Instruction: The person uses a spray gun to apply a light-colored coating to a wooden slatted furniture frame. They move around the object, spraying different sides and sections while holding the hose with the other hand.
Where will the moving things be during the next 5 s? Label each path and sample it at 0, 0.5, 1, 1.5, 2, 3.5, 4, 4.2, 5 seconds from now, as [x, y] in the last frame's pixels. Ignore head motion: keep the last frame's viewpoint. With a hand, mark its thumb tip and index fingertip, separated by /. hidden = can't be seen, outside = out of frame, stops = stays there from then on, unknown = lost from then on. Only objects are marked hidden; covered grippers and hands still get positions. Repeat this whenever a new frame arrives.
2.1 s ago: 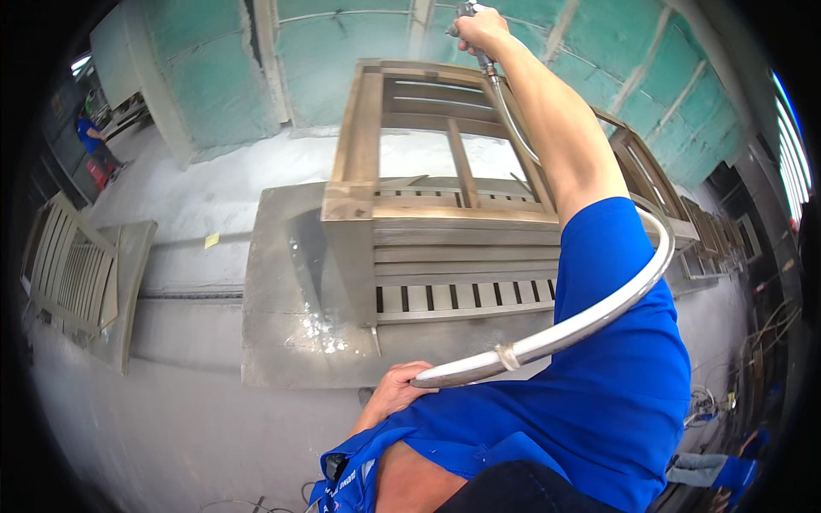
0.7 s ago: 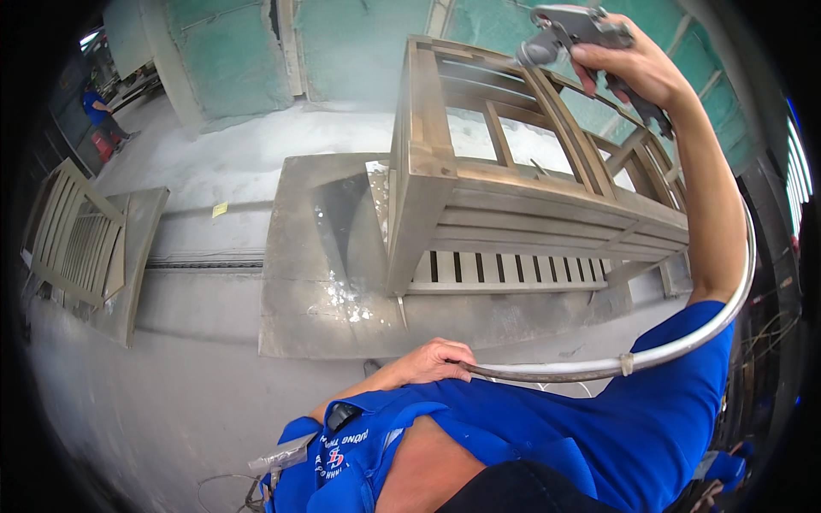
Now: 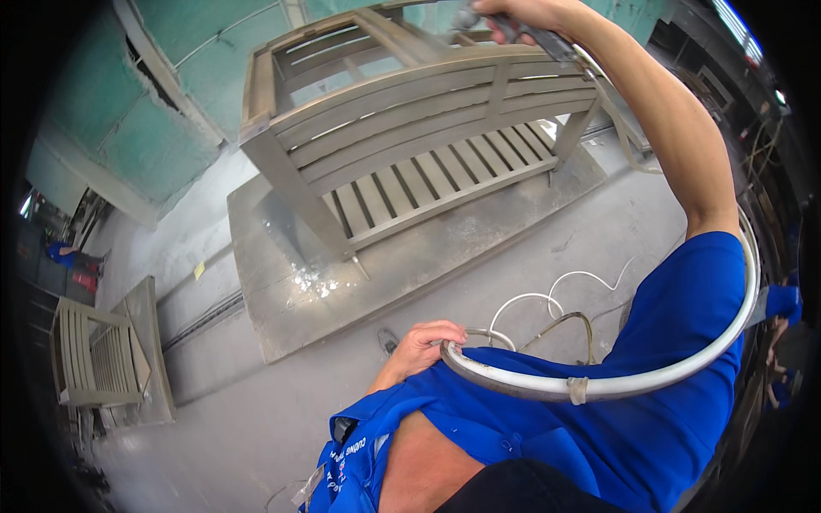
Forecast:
grey metal spray gun: [511, 26] [652, 44] outside outside outside [402, 289] [544, 262] [511, 300] [479, 379]
white spray hose: [616, 386] [626, 343] [672, 293] [576, 148] [628, 367] [453, 433] [520, 414] [514, 424] [427, 483]
left hand: [459, 350]/[464, 340] [455, 350]/[458, 337] [480, 306]/[489, 292] [420, 280]/[424, 268] [421, 318]/[428, 311] [346, 421]/[347, 411] [410, 416]/[415, 404] [405, 412]/[412, 401] [367, 433]/[373, 430]
right hand: [483, 12]/[486, 24] [650, 48]/[649, 42] [544, 5]/outside outside outside [397, 298]/[404, 275] [534, 269]/[547, 251] [502, 307]/[510, 288] [469, 388]/[482, 362]

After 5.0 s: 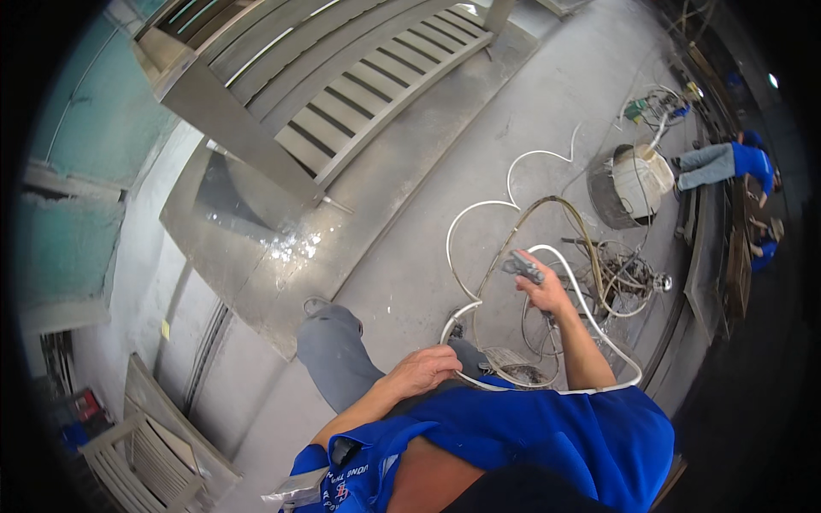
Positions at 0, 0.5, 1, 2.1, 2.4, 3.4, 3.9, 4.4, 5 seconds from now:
grey metal spray gun: [523, 268] [609, 277] [654, 378] [650, 442] [642, 429] [584, 426] [583, 418] [649, 408] [637, 451]
white spray hose: [539, 391] [565, 403] [567, 460] [617, 434] [616, 402] [563, 415] [573, 438] [637, 412] [632, 400]
wooden slatted furniture frame: [308, 83] [308, 83] [308, 83] [308, 83] [308, 83] [461, 164] [399, 131] [724, 278] [724, 278]
grey rectangular turntable platform: [340, 186] [340, 186] [340, 186] [340, 186] [340, 186] [468, 252] [450, 266] [717, 288] [717, 288]
left hand: [454, 376]/[459, 370] [502, 363]/[511, 360] [532, 419]/[540, 416] [643, 366]/[629, 362] [581, 328]/[585, 325] [484, 320]/[495, 318] [345, 336]/[358, 333] [521, 318]/[516, 310] [666, 262]/[658, 271]
right hand: [518, 281]/[518, 250] [600, 286]/[610, 258] [646, 384]/[661, 367] [649, 448]/[654, 441] [639, 435]/[644, 423] [578, 442]/[587, 419] [577, 431]/[582, 407] [642, 416]/[655, 397] [632, 454]/[640, 447]

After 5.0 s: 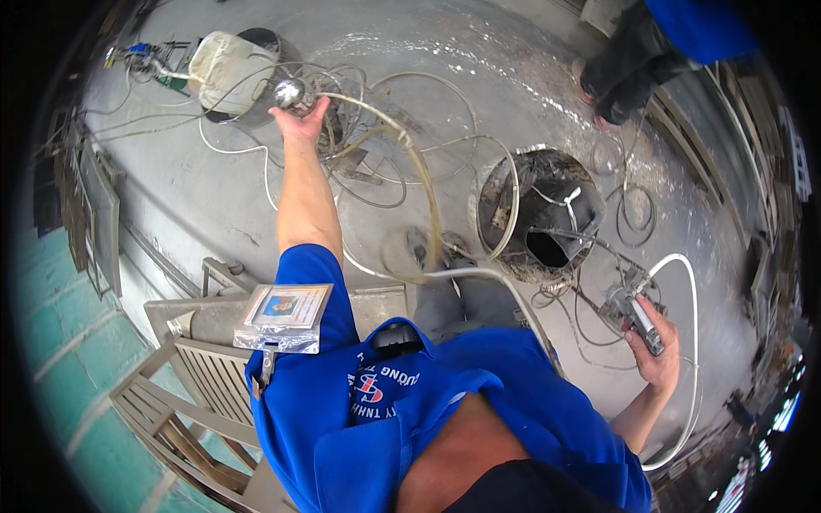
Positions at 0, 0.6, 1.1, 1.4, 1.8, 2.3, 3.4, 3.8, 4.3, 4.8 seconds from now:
grey metal spray gun: [636, 315] [622, 313] [641, 319] [614, 203] [462, 87] [280, 63] [293, 111] [299, 137] [110, 238] [118, 424]
white spray hose: [513, 292] [472, 260] [475, 262] [414, 251] [359, 240] [344, 198] [398, 147] [365, 166] [285, 191] [70, 305]
wooden slatted furniture frame: [199, 417] [199, 417] [199, 417] [199, 417] [199, 417] [222, 495] [227, 393] stops
grey rectangular turntable platform: [244, 327] [244, 327] [244, 327] [244, 327] [244, 327] [282, 368] [257, 323] stops
metal paint pump with chrome top: [310, 113] [332, 88] [379, 64] [358, 74] [358, 74] [358, 74] [358, 74] [358, 74] hidden hidden
left hand: [267, 106]/[295, 94] [309, 76]/[324, 62] [340, 46]/[364, 45] [314, 150]/[320, 145] [355, 291]/[353, 298] [358, 283]/[354, 288] [365, 189]/[353, 173] [374, 189]/[363, 162] [286, 233]/[279, 217] [148, 331]/[142, 328]
right hand: [628, 337]/[636, 297] [605, 340]/[623, 289] [627, 338]/[652, 292] [614, 240]/[618, 181] [472, 121]/[453, 54] [293, 87]/[271, 50] [313, 141]/[289, 97] [289, 138]/[297, 102] [104, 252]/[104, 222] [119, 419]/[121, 431]

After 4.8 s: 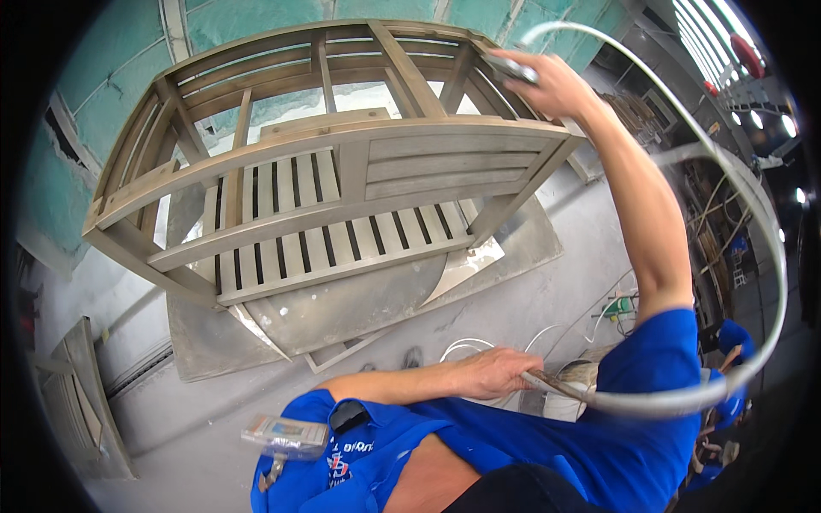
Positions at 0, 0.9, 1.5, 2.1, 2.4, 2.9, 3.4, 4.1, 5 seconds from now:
grey metal spray gun: [511, 68] [468, 11] [552, 23] [496, 40] [490, 21] [513, 5] [536, 45] [486, 39] [386, 15]
white spray hose: [667, 403] [671, 252] [679, 223] [648, 246] [641, 231] [635, 236] [634, 236] [618, 206] [583, 188]
left hand: [527, 387]/[538, 374] [548, 307]/[552, 303] [540, 290]/[540, 280] [561, 258]/[557, 258] [563, 258]/[557, 258] [554, 270]/[554, 263] [556, 272]/[553, 264] [548, 259]/[540, 251] [513, 265]/[511, 255]
right hand: [511, 83]/[495, 52] [486, 22]/[464, 12] [562, 36]/[551, 28] [495, 49]/[486, 34] [488, 31]/[483, 24] [505, 4]/outside [537, 53]/[525, 46] [488, 46]/[475, 32] [387, 25]/[369, 16]

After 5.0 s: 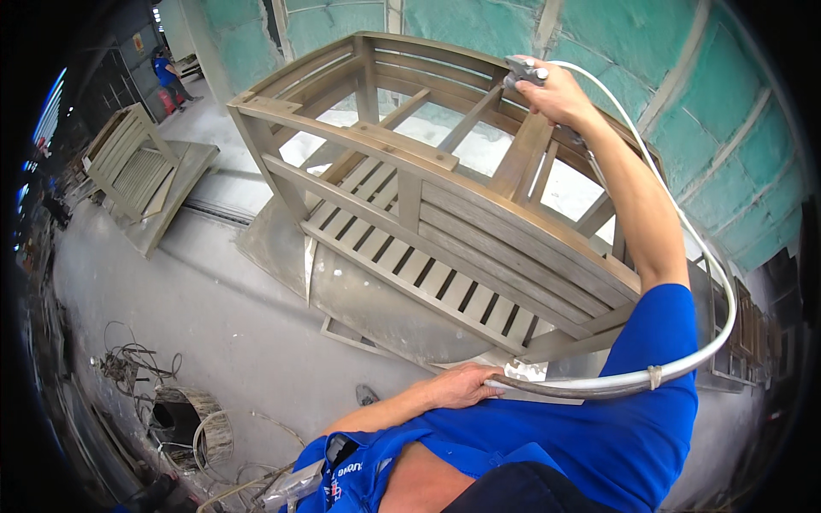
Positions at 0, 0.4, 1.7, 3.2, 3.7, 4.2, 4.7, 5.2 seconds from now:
grey metal spray gun: [526, 73] [463, 69] [377, 19] [400, 6] [412, 35] [356, 20] [363, 2] [466, 14]
white spray hose: [629, 382] [589, 339] [427, 271] [348, 335] [323, 330] [327, 294] [296, 294] [288, 306]
left hand: [495, 395]/[502, 385] [474, 381]/[473, 375] [320, 289]/[325, 289] [282, 294]/[287, 294] [278, 300]/[283, 298] [277, 290]/[280, 291] [267, 283]/[271, 283] [256, 284]/[263, 284]
right hand: [520, 85]/[512, 69] [455, 79]/[455, 74] [366, 28]/[373, 18] [388, 9]/[395, 8] [405, 48]/[415, 52] [352, 31]/[363, 31] [351, 12]/[364, 12] [452, 21]/[467, 21]

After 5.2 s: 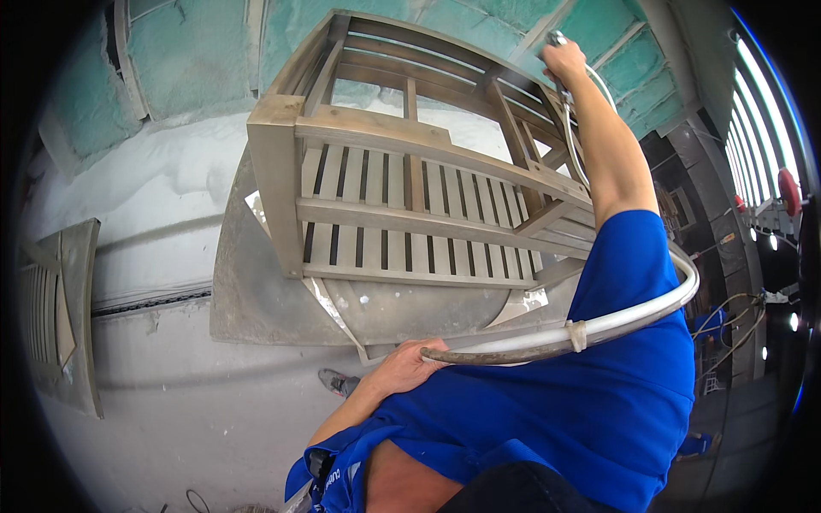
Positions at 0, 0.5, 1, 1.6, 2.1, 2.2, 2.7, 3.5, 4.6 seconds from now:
grey metal spray gun: [555, 46] [524, 48] [560, 43] [672, 126] [574, 292] [570, 305] [657, 319] [591, 353] [549, 352]
white spray hose: [597, 330] [640, 345] [683, 400] [644, 482] [576, 447] [544, 448] [515, 478] [531, 474] [530, 448]
left hand: [451, 361]/[446, 356] [474, 373]/[481, 366] [495, 405]/[509, 396] [486, 408]/[494, 402] [479, 407]/[479, 402] [463, 408]/[461, 404] [456, 432]/[453, 429] [492, 426]/[491, 424] [500, 422]/[500, 419]
right hand: [545, 49]/[544, 46] [528, 61]/[525, 53] [562, 58]/[558, 50] [671, 147]/[656, 114] [561, 322]/[562, 260] [564, 322]/[573, 274] [654, 314]/[668, 306] [581, 358]/[594, 340] [549, 351]/[554, 345]

